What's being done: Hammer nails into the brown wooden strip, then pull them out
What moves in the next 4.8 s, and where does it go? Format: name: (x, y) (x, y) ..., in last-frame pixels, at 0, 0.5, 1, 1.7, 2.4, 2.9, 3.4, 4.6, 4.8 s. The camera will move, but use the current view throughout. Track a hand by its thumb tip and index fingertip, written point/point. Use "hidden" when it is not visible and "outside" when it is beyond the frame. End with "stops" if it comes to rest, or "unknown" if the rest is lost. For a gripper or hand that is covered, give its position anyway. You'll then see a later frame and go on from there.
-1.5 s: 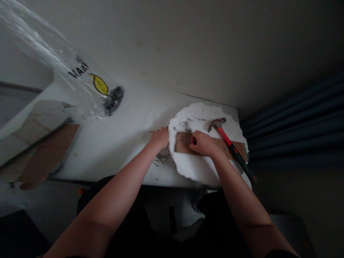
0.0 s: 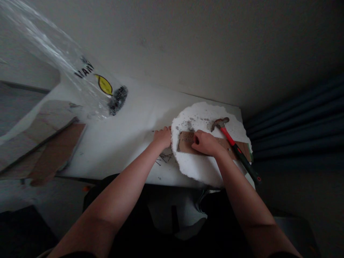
small metal nail: hidden hidden (195, 138) (196, 137) (202, 136) (193, 135) (173, 144) hidden hidden
left hand: (170, 138)/(171, 131) (170, 138)/(170, 131) (170, 137)/(170, 131) (170, 138)/(171, 131) (170, 139)/(171, 131) (165, 127)/(166, 122) (162, 125)/(160, 120) (166, 128)/(166, 121) (166, 130)/(166, 123)
right hand: (194, 144)/(195, 144) (194, 144)/(195, 143) (195, 144)/(196, 143) (196, 144)/(197, 142) (201, 134)/(204, 135) (194, 135)/(196, 133) (175, 146)/(172, 145) (194, 144)/(195, 144) (194, 144)/(194, 144)

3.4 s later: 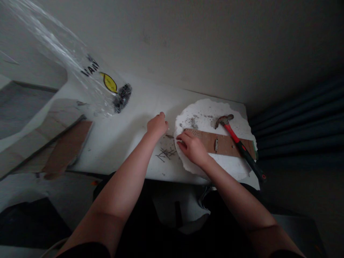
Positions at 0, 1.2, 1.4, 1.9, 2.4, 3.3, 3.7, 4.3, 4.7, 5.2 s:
small metal nail: hidden (196, 138) (196, 138) (195, 139) (195, 139) (198, 136) (194, 134) (173, 150) hidden hidden
left hand: (166, 122)/(164, 117) (170, 125)/(170, 118) (169, 127)/(169, 120) (171, 128)/(170, 121) stops
right hand: (179, 143)/(175, 142) (198, 141)/(198, 140) (197, 141)/(198, 140) (196, 141)/(198, 140) (196, 141)/(197, 140) (199, 140)/(200, 139) (198, 139)/(193, 136) (175, 153)/(176, 153) (202, 130)/(201, 131) (197, 140)/(197, 140)

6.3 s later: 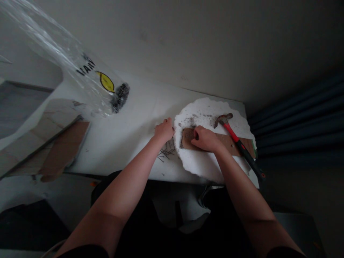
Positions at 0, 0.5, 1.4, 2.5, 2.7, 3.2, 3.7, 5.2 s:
small metal nail: (192, 138) (197, 131) hidden hidden hidden hidden hidden hidden
right hand: (194, 140)/(195, 137) (197, 131)/(199, 132) (198, 139)/(196, 140) (192, 137)/(193, 138) (192, 136)/(193, 138) (194, 138)/(194, 138) stops

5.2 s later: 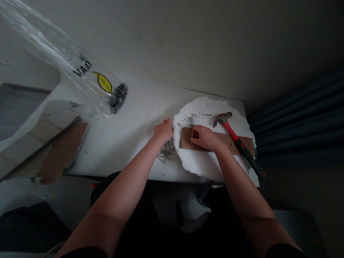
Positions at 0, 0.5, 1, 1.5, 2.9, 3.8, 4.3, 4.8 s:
small metal nail: (191, 136) (193, 133) (173, 148) hidden hidden hidden hidden hidden
small metal nail: hidden hidden hidden hidden (188, 138) (190, 136) (191, 134) (177, 148)
right hand: (192, 138)/(193, 138) (194, 136)/(195, 136) (176, 150)/(174, 150) (195, 137)/(194, 138) (190, 138)/(191, 138) (192, 138)/(191, 137) (192, 138)/(192, 138) (180, 147)/(179, 148)

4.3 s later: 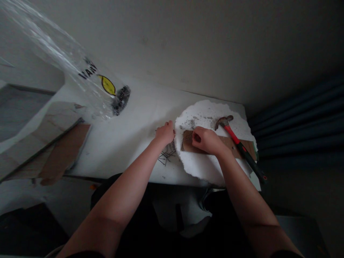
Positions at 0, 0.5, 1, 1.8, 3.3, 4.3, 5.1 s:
small metal nail: (192, 137) (179, 150) hidden hidden hidden hidden hidden
small metal nail: hidden hidden hidden (188, 141) (190, 137) (192, 135) hidden
right hand: (194, 140)/(194, 140) (181, 150)/(181, 151) (194, 139)/(193, 140) (190, 141)/(191, 140) (191, 139)/(191, 140) (193, 137)/(194, 138) (191, 141)/(190, 141)

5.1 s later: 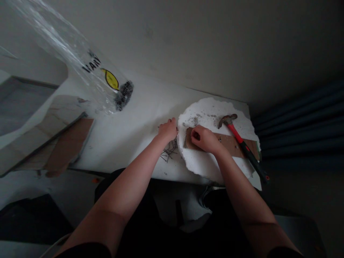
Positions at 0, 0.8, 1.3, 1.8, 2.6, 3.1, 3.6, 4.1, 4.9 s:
small metal nail: (191, 136) (191, 135) (177, 146) hidden hidden hidden hidden hidden hidden
right hand: (193, 138)/(193, 139) (193, 138)/(193, 137) (180, 146)/(180, 145) (192, 138)/(192, 138) (191, 139)/(190, 137) (190, 138)/(190, 138) (191, 139)/(190, 138) (191, 139)/(190, 138) (194, 133)/(194, 132)

